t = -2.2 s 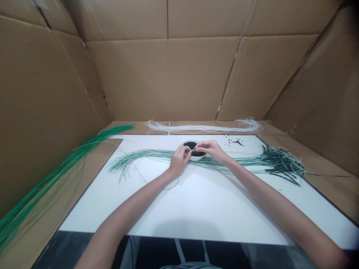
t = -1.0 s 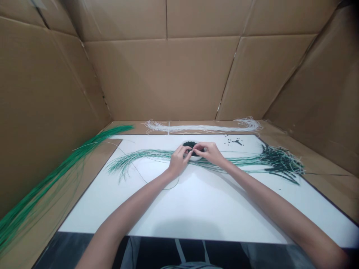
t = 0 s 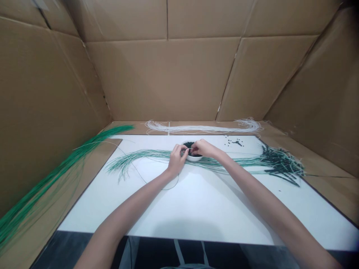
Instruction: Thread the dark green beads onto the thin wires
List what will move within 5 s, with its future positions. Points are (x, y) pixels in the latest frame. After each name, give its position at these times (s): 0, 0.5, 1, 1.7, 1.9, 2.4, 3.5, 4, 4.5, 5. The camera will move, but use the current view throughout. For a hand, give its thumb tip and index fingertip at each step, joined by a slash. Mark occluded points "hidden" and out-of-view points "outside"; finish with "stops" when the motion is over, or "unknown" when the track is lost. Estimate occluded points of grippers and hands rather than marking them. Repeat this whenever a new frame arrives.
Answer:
right hand: (193, 154)/(192, 155) (194, 151)/(190, 151) (195, 150)/(191, 150) (195, 151)/(191, 149) (195, 151)/(191, 149) (194, 151)/(190, 150) (194, 150)/(192, 151) (194, 150)/(192, 151) (195, 151)/(193, 148) (195, 152)/(195, 150)

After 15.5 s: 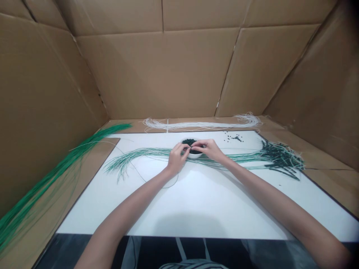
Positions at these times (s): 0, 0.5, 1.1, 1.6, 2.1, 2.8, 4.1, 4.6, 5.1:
left hand: (189, 149)/(190, 149) (188, 149)/(190, 148) (189, 149)/(189, 148) (187, 149)/(186, 141) (184, 147)/(185, 143) (181, 147)/(182, 145) (184, 149)/(184, 149) (185, 151)/(187, 147) (186, 148)/(187, 148)
right hand: (193, 148)/(191, 148) (193, 148)/(191, 148) (194, 147)/(192, 149) (200, 140)/(198, 142) (201, 140)/(199, 143) (199, 142)/(198, 144) (196, 144)/(195, 147) (194, 146)/(192, 148) (194, 147)/(190, 145)

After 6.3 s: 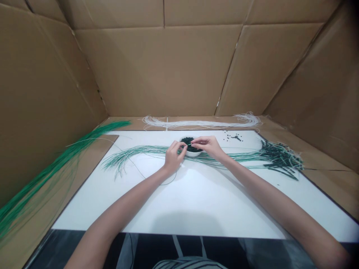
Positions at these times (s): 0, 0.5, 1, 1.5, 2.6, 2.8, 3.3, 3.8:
right hand: (193, 146)/(191, 143) (192, 147)/(189, 146) (193, 147)/(189, 146) (192, 146)/(189, 146) (193, 148)/(189, 149) (192, 149)/(190, 151) (193, 147)/(190, 146) (193, 146)/(191, 145)

